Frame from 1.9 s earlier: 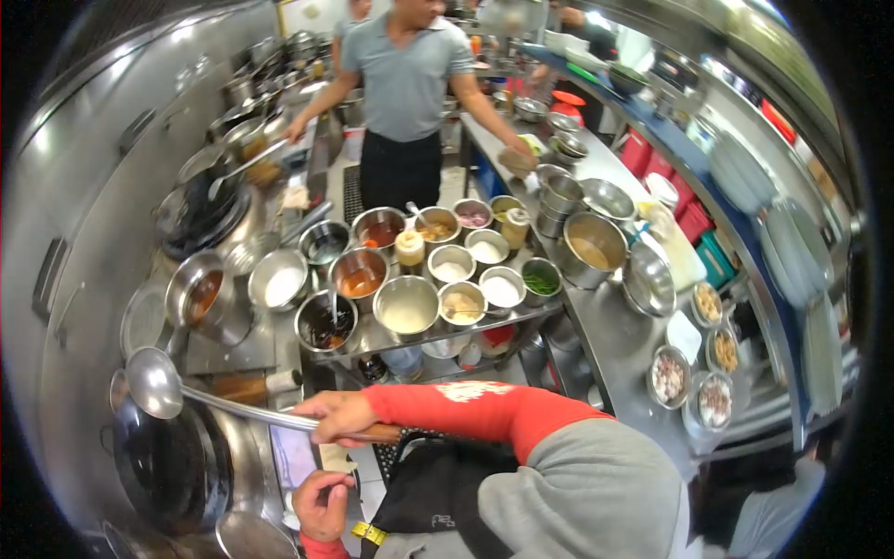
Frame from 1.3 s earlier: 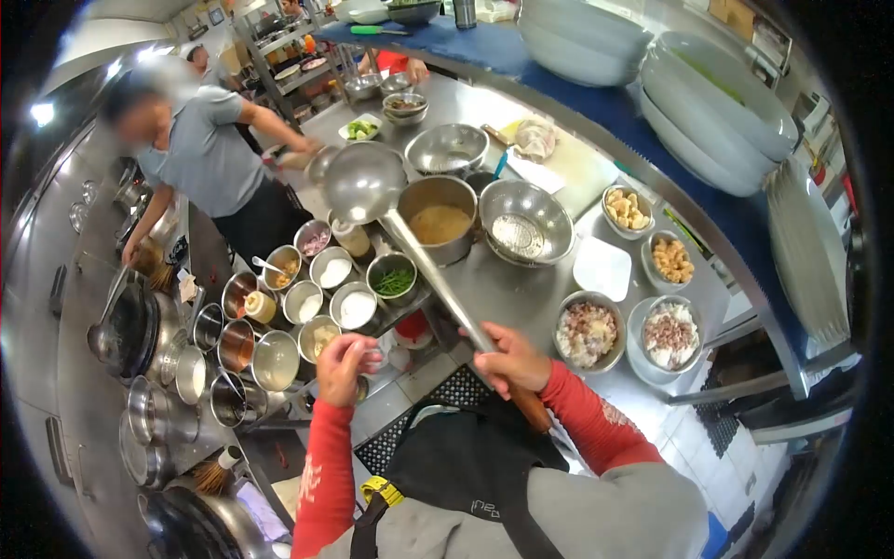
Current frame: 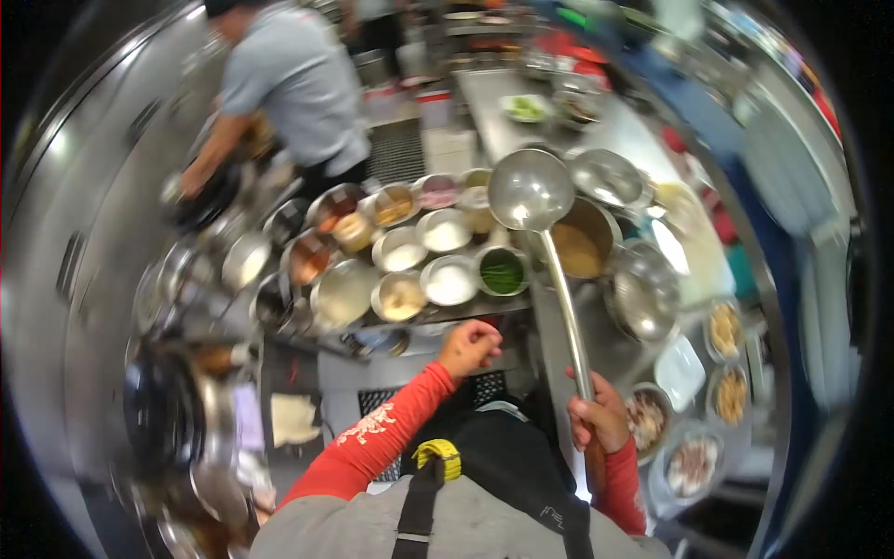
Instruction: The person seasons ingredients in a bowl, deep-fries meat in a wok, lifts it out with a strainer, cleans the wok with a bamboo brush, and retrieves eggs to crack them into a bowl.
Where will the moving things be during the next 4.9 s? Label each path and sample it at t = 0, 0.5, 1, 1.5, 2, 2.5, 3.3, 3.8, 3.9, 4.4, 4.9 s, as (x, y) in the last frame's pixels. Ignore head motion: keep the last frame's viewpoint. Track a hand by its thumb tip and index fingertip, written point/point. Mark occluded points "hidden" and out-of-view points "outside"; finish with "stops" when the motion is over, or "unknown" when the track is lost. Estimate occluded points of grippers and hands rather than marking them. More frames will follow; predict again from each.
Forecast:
long steel ladle with wooden handle: (555, 266) (257, 372) (188, 407) (396, 324) (612, 279) (272, 332) (156, 405) (145, 378) (147, 375) (157, 425) (177, 545)
left hand: (496, 337)/(496, 335) (347, 414)/(351, 411) (272, 418)/(277, 419) (409, 352)/(411, 354) (522, 344)/(521, 346) (369, 389)/(374, 388) (251, 445)/(257, 442) (180, 402)/(186, 396) (180, 399)/(184, 392) (195, 449)/(198, 450) (190, 545)/(192, 545)
right hand: (579, 404)/(571, 373) (353, 446)/(339, 424) (241, 454)/(237, 445) (439, 457)/(430, 419) (613, 398)/(608, 364) (370, 399)/(354, 379) (209, 425)/(190, 402) (209, 409)/(184, 383) (211, 408)/(185, 380) (226, 405)/(210, 392) (294, 406)/(292, 395)

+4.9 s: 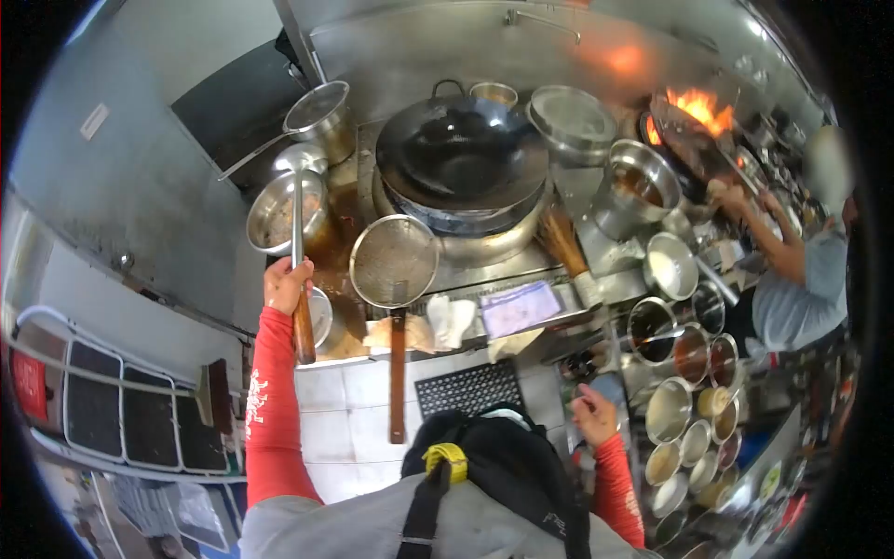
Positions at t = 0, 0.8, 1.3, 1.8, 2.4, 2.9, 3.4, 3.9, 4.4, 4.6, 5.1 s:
long steel ladle with wooden handle: (298, 238) (279, 245) hidden hidden hidden hidden hidden hidden hidden hidden hidden
left hand: (310, 262)/(310, 262) (269, 256)/(266, 234) (398, 554)/(414, 557) outside outside outside outside outside stops
right hand: (576, 404)/(580, 390) (476, 512)/(491, 502) outside outside outside outside unknown

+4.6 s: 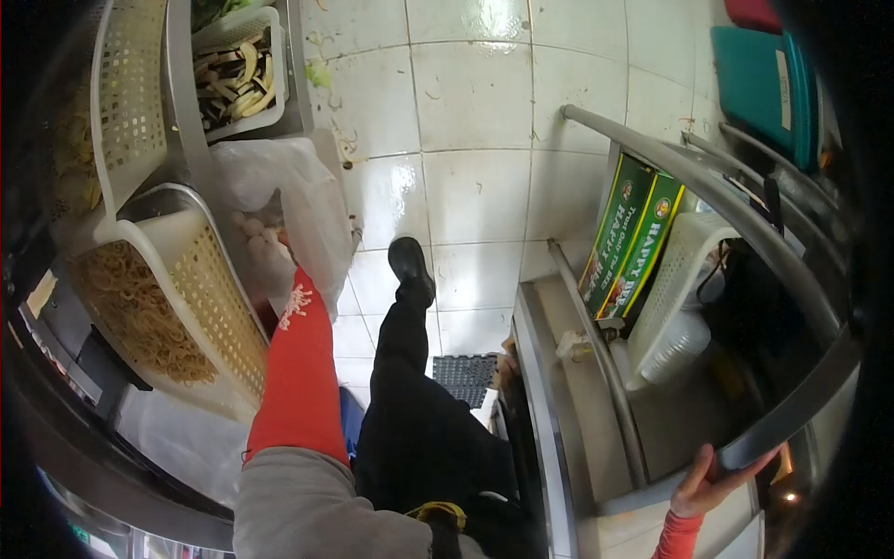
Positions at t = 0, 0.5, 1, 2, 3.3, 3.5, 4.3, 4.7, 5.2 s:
white egg: hidden hidden (284, 222) hidden (283, 253) (295, 306) (267, 542) (215, 528) (138, 493)
white egg: hidden hidden hidden hidden hidden hidden (290, 548) (231, 534) (152, 501)
left hand: (313, 222)/(306, 218) (317, 217)/(308, 212) (295, 221)/(283, 220) (318, 211)/(307, 205) (293, 244)/(271, 243) (311, 310)/(275, 299) (273, 547)/(258, 537) (217, 532)/(209, 523) (140, 498)/(135, 487)
right hand: (719, 449)/(773, 450) (720, 450)/(772, 453) (719, 449)/(772, 450) (719, 450)/(769, 455) (718, 459)/(771, 462) (716, 469)/(767, 478) outside (153, 540)/(137, 544) (140, 525)/(128, 532)

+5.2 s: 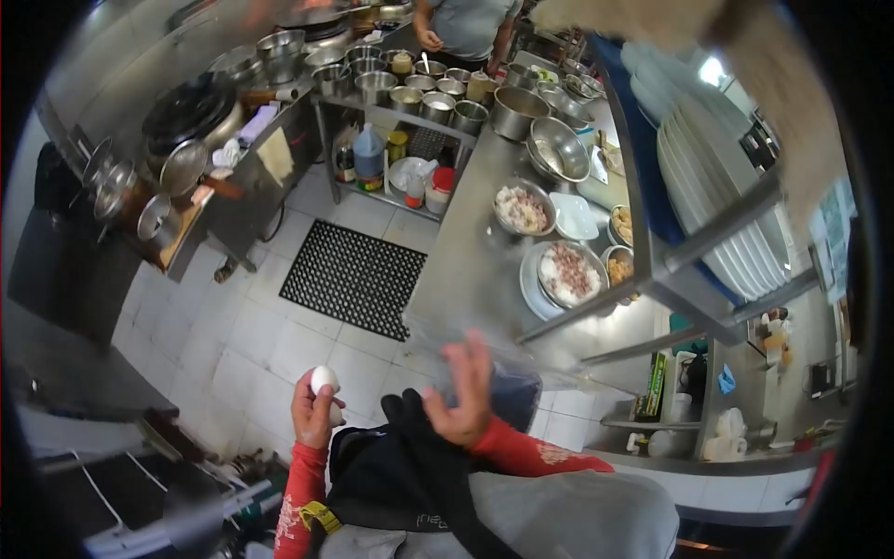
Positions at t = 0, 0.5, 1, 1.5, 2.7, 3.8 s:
steel pot of beaten egg: (518, 113) (518, 113) (518, 113) (518, 113) (520, 112) (487, 108)
white egg: (324, 380) (287, 240) (338, 141) (271, 105) (434, 192) (425, 241)
white egg: (334, 415) (274, 263) (323, 162) (270, 114) (487, 99) (454, 86)
left hand: (326, 387)/(322, 372) (286, 226)/(301, 241) (341, 139)/(343, 154) (277, 99)/(281, 108) (504, 96)/(500, 98) (471, 87)/(468, 87)
right hand: (441, 372)/(457, 334) (295, 247)/(288, 222) (331, 146)/(337, 131) (277, 108)/(273, 102) (433, 180)/(437, 199) (431, 230)/(427, 249)

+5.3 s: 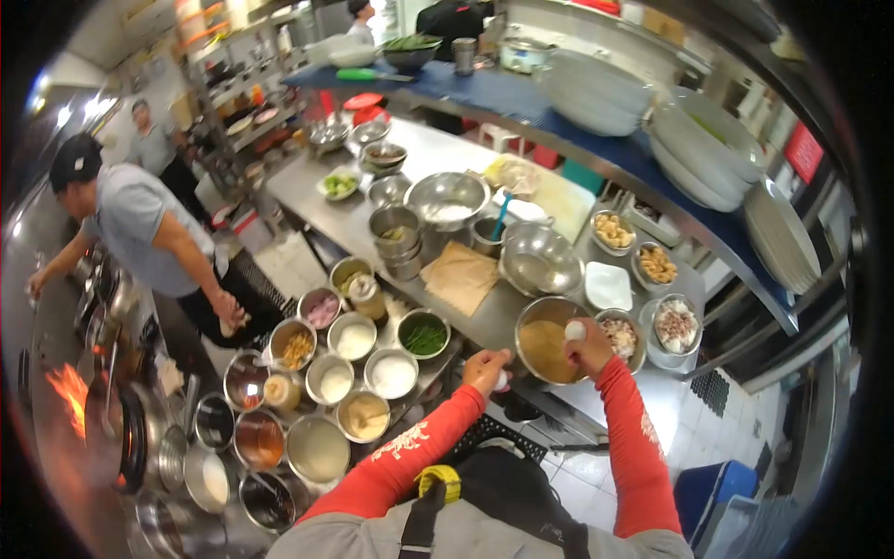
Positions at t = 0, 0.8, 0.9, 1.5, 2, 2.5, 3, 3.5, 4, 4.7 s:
white egg: (574, 331) (554, 331) (554, 329) (593, 264) (585, 331) hidden hidden hidden hidden hidden
white egg: (500, 379) (460, 406) (457, 407) (451, 399) (485, 386) (631, 408) (650, 435) (652, 450) (598, 342) (552, 327)
left hand: (508, 351)/(506, 360) (463, 383)/(466, 385) (459, 386)/(461, 388) (451, 392)/(454, 386) (486, 383)/(487, 368) (636, 412)/(631, 393) (654, 447)/(650, 426) (583, 443)/(576, 430) (528, 403)/(525, 394) (479, 415)/(478, 407)
right hand: (568, 345)/(571, 323) (542, 340)/(553, 330) (540, 341)/(552, 327) (573, 279)/(597, 255) (581, 336)/(593, 317) (698, 407)/(712, 404) (646, 452)/(661, 432) (651, 447)/(658, 450) (593, 355)/(592, 339) (541, 338)/(552, 325)

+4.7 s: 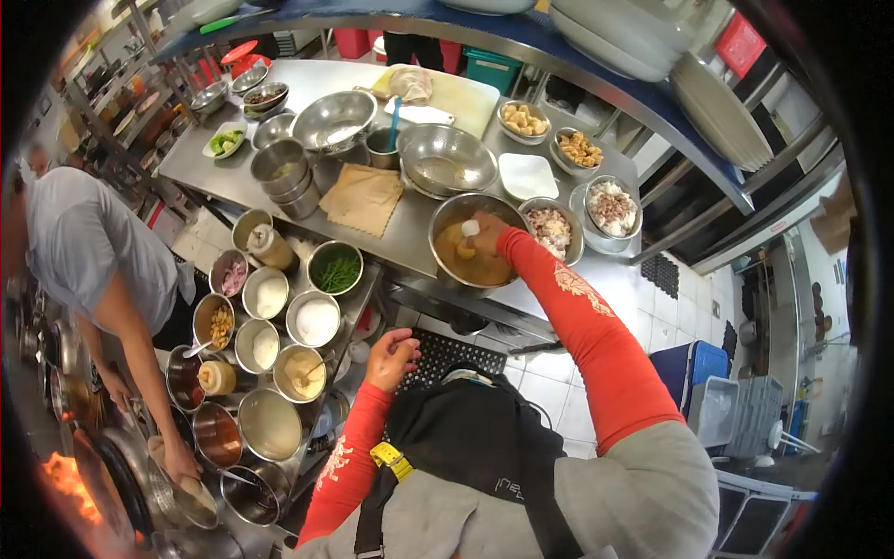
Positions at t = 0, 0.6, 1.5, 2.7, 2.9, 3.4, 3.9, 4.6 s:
white egg: (471, 228) (473, 217) (483, 220) (485, 222) (489, 225) (498, 227) (510, 238) (519, 224)
left hand: (412, 342)/(410, 333) (415, 342)/(412, 333) (416, 304)/(413, 294) (482, 226)/(479, 211) (479, 221)/(478, 213) (485, 222)/(485, 218) (505, 235)/(504, 232) (509, 223)/(510, 225)
right hand: (461, 241)/(471, 225) (462, 228)/(475, 213) (474, 204)/(474, 221) (492, 217)/(487, 222) (495, 225)/(490, 225) (505, 228)/(503, 236) (513, 233)/(511, 237) (520, 209)/(528, 218)

